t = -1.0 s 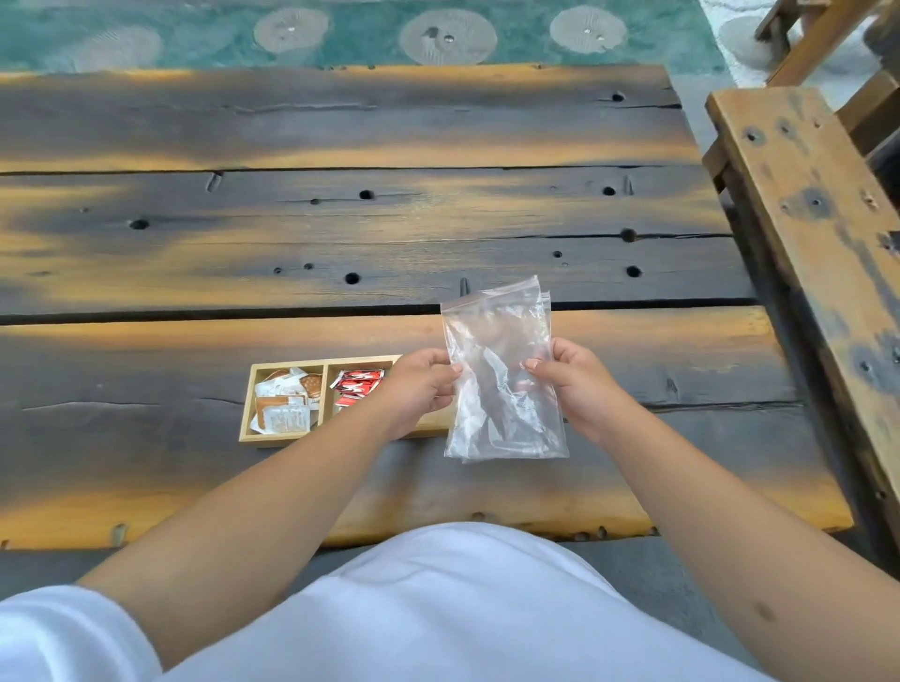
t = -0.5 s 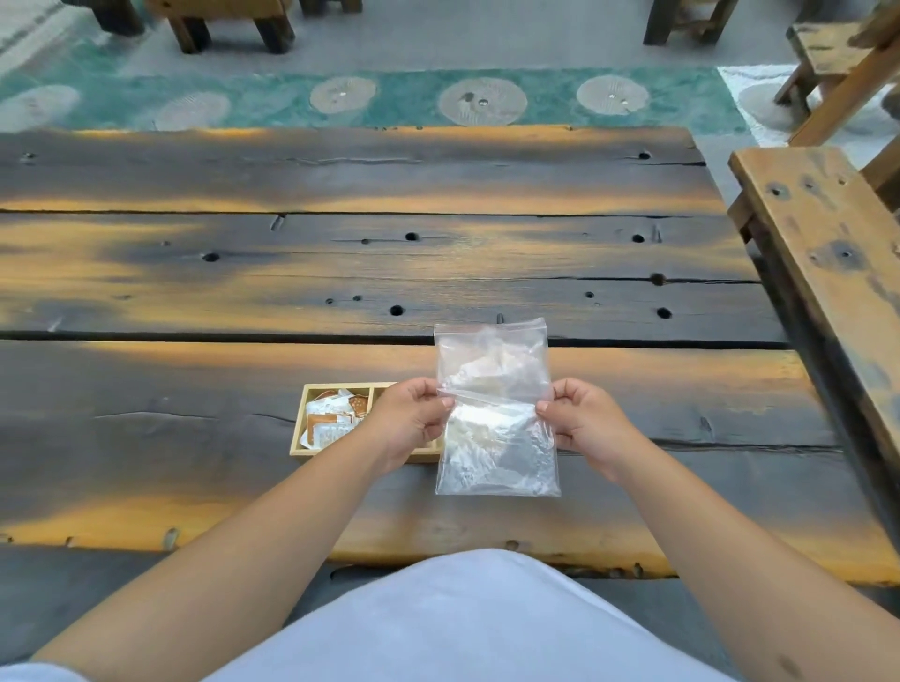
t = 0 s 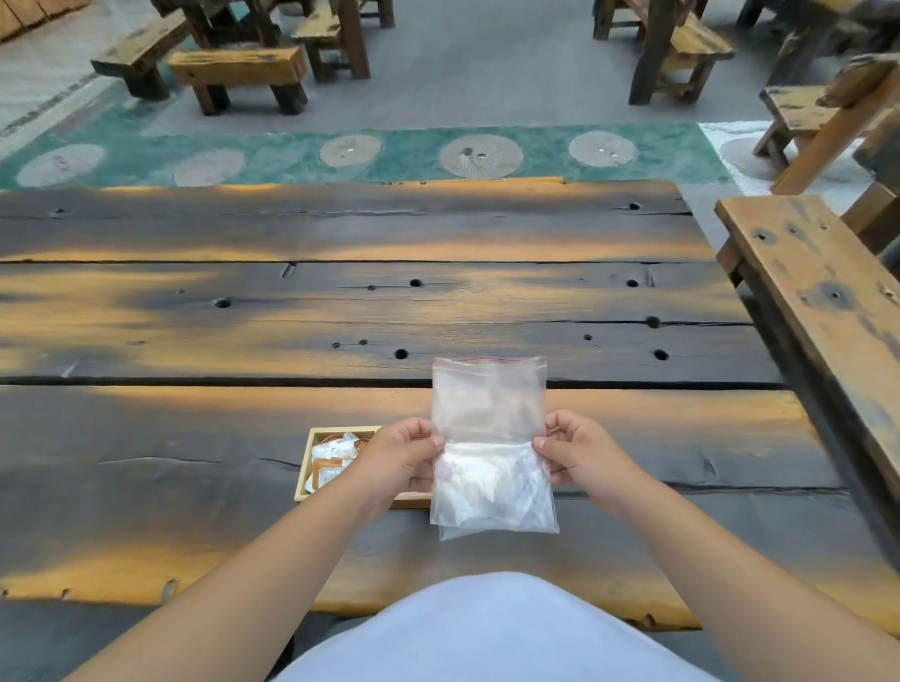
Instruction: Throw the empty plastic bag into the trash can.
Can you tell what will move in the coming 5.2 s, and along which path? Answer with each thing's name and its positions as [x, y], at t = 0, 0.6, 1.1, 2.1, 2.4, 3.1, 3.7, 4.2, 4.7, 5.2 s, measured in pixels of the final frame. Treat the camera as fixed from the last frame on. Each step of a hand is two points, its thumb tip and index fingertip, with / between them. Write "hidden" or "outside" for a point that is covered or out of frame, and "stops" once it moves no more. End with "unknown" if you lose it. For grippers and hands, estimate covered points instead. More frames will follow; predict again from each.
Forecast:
clear plastic zip bag: [491, 446] [518, 456] [508, 455] [496, 455] [480, 459] [328, 517] [42, 674] outside [149, 674] [193, 661]
left hand: [446, 443]/[446, 442] [457, 441]/[470, 435] [477, 456]/[471, 419] [477, 483]/[477, 459] [453, 496]/[454, 477] [291, 576]/[280, 579] outside outside outside outside
right hand: [534, 444]/[538, 443] [560, 443]/[546, 430] [532, 440]/[544, 409] [529, 479]/[534, 471] [513, 481]/[516, 472] [379, 530]/[383, 517] [112, 653]/[105, 642] outside [186, 645]/[176, 644] [223, 636]/[228, 624]

